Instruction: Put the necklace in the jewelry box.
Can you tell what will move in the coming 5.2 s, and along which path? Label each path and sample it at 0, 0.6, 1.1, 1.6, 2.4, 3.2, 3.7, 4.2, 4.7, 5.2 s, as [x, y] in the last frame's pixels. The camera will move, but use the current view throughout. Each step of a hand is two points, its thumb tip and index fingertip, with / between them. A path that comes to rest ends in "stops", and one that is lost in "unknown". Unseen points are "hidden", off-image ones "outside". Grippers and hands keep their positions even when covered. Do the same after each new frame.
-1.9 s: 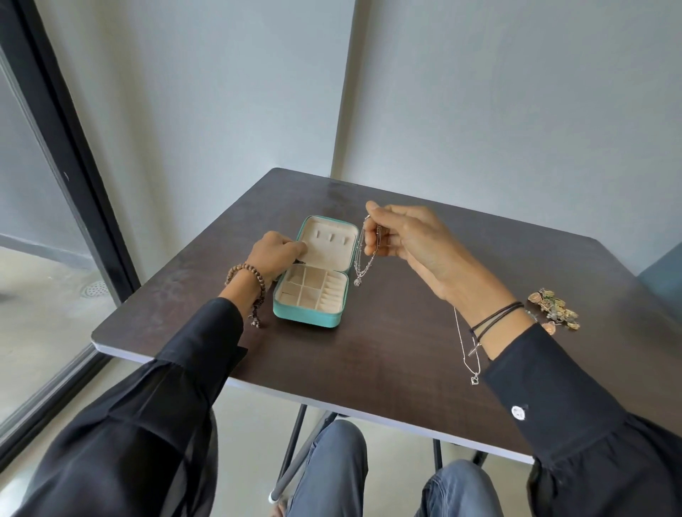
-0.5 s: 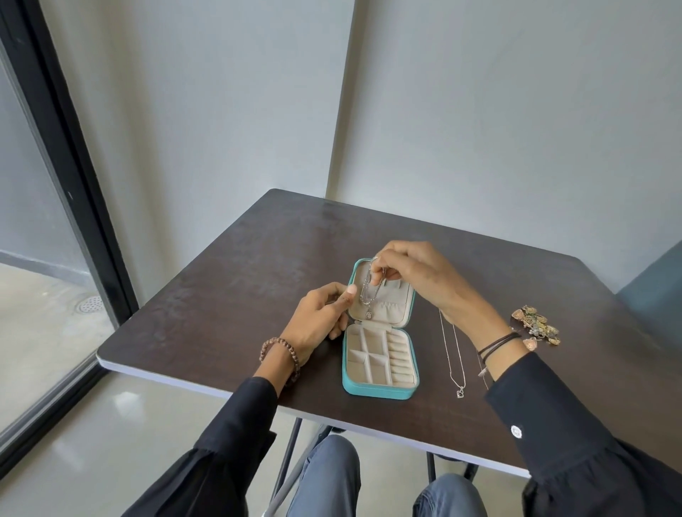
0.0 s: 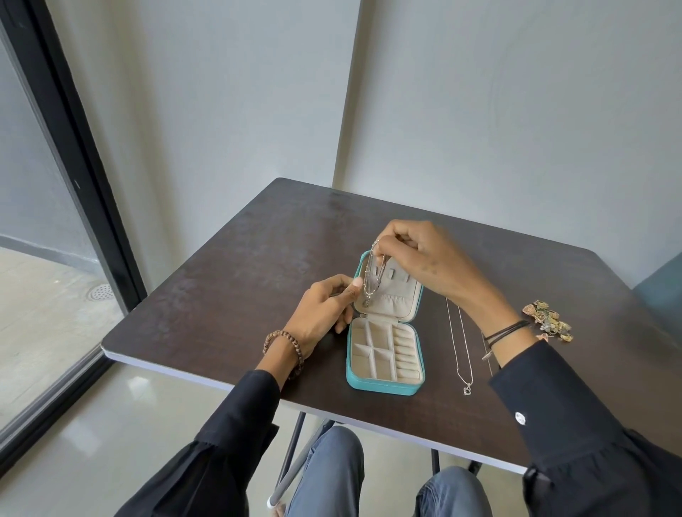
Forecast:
thick silver chain necklace: [372, 275] [372, 286] [372, 294] [370, 289] [370, 289] [364, 292] stops
silver heart pendant necklace: [460, 348] [460, 348] [460, 348] [460, 348] [460, 348] [460, 348] [460, 348] [460, 348] [497, 342] [506, 348]
left hand: [359, 279]/[363, 296] [360, 279]/[365, 298] [361, 277]/[365, 297] [361, 278]/[364, 294] [359, 279]/[362, 293] [352, 275]/[356, 282] [369, 271]/[372, 264] [448, 283]/[454, 284] [448, 281]/[445, 275] [460, 287]/[451, 280]
right hand: [379, 245]/[378, 259] [378, 259]/[378, 273] [377, 266]/[377, 271] [387, 278]/[387, 279] [388, 280]/[379, 268] [386, 317]/[377, 295] [407, 306]/[398, 295] [469, 298]/[461, 292] [460, 291]/[458, 289] [468, 296]/[466, 298]

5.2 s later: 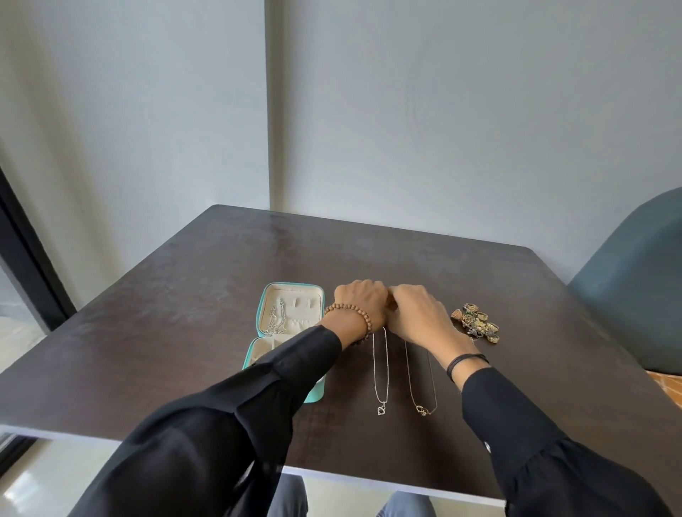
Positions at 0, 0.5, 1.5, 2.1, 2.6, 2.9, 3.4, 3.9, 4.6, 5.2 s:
silver heart pendant necklace: [380, 365] [378, 364] [406, 322] [370, 307] [386, 311] [401, 304] [430, 295] [422, 293] [341, 315] [257, 293]
left hand: [380, 299]/[375, 293] [386, 293]/[382, 292] [409, 230]/[418, 213] [385, 237]/[384, 228] [386, 220]/[401, 267] [401, 219]/[416, 272] [399, 212]/[417, 248] [391, 223]/[403, 264] [343, 211]/[352, 261] [284, 239]/[299, 271]
right hand: [389, 308]/[389, 309] [396, 292]/[393, 293] [400, 333]/[400, 328] [386, 276]/[381, 282] [396, 242]/[395, 252] [413, 245]/[408, 258] [427, 247]/[410, 268] [428, 239]/[441, 272] [371, 264]/[361, 280] [307, 244]/[300, 256]

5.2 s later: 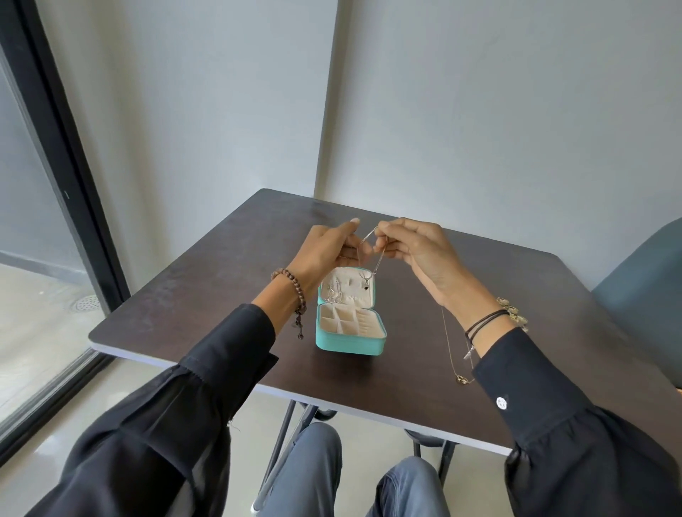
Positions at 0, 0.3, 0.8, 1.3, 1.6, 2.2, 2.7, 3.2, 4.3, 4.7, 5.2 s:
silver heart pendant necklace: [371, 256] [362, 263] [357, 273] [356, 282] [356, 287] [353, 285] [352, 287] stops
left hand: [358, 220]/[369, 249] [317, 252]/[318, 263] [329, 273]/[318, 272] [330, 272]/[329, 271] [328, 273]/[327, 269] [327, 271]/[326, 266] [327, 271]/[327, 266] [328, 270]/[327, 264] [325, 268]/[323, 267] [334, 264]/[327, 259] [416, 273]/[416, 269]
right hand: [382, 226]/[375, 236] [367, 233]/[362, 242] [362, 242]/[355, 252] [357, 250]/[353, 262] [358, 257]/[353, 270] [357, 262]/[358, 266] [358, 267]/[361, 267] [372, 283]/[360, 266] [367, 299]/[363, 283] [372, 304]/[371, 296] [432, 295]/[433, 289]

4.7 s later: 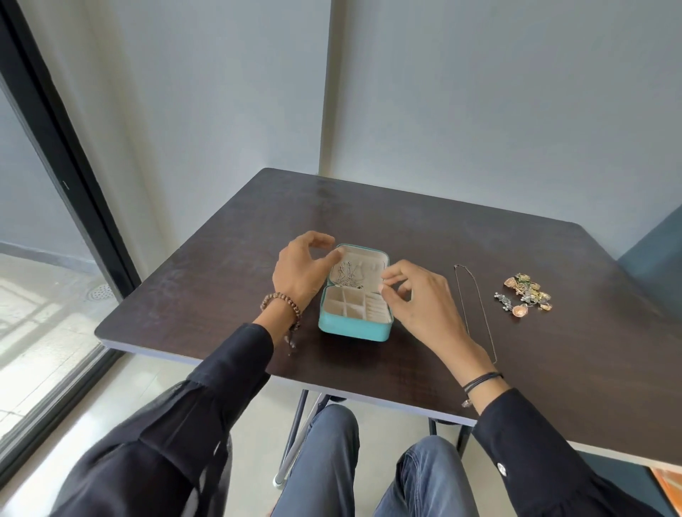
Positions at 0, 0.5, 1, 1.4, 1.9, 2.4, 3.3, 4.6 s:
thin gold pendant necklace: [474, 314] [474, 314] [474, 314] [478, 322] [486, 324] [502, 330] [512, 269] [500, 278]
left hand: [343, 246]/[334, 241] [431, 252]/[431, 248] [462, 262]/[451, 256] [461, 263]/[451, 257] [455, 266]/[453, 263] [492, 252]/[480, 263] [504, 161]/[507, 151] [494, 188]/[508, 235]
right hand: [385, 287]/[383, 279] [448, 275]/[449, 268] [467, 270]/[471, 267] [468, 268]/[470, 264] [464, 266]/[474, 261] [494, 247]/[499, 242] [481, 290]/[481, 286] [512, 221]/[499, 221]

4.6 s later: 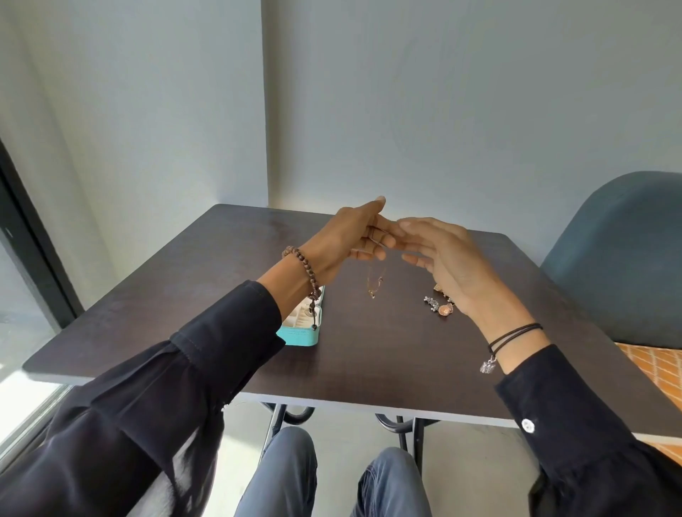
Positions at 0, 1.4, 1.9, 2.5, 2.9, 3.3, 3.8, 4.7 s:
thin gold pendant necklace: [376, 267] [384, 254] [375, 259] [370, 243] [340, 249] [320, 257] [307, 260] [309, 277]
left hand: [384, 200]/[403, 238] [371, 208]/[376, 251] [367, 196]/[374, 235] [362, 219]/[374, 249] [329, 220]/[325, 241] [294, 228]/[307, 241] [276, 276]/[267, 274] [273, 269]/[273, 273]
right hand: [404, 225]/[396, 227] [413, 222]/[419, 232] [389, 242]/[382, 249] [391, 209]/[392, 218] [356, 220]/[351, 229] [325, 217]/[320, 227] [314, 228]/[309, 238] [315, 241]/[309, 251]

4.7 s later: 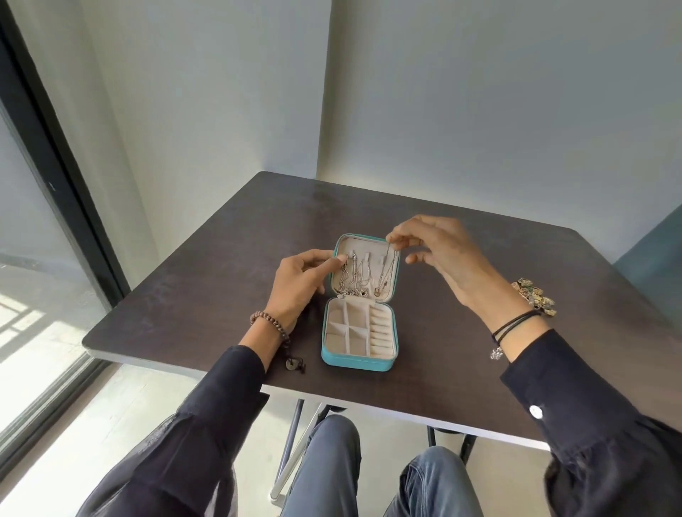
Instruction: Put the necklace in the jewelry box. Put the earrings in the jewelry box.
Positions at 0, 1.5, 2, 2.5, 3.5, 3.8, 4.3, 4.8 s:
thin gold pendant necklace: [385, 269] [379, 274] [377, 281] stops
small gold earring: hidden hidden hidden hidden hidden [554, 318] [536, 305] [536, 302]
left hand: [343, 256]/[340, 260] [340, 255]/[336, 257] [336, 256]/[328, 250] [383, 257]/[383, 251] [557, 341]/[546, 320] [545, 330]/[535, 316] [540, 310]/[553, 296] [538, 303]/[527, 288]
right hand: [400, 229]/[391, 241] [393, 258]/[391, 252] [388, 289]/[385, 289] [411, 288]/[411, 289] [549, 317]/[554, 305] [548, 319]/[547, 323] [549, 301]/[543, 313] [535, 311]/[536, 302]

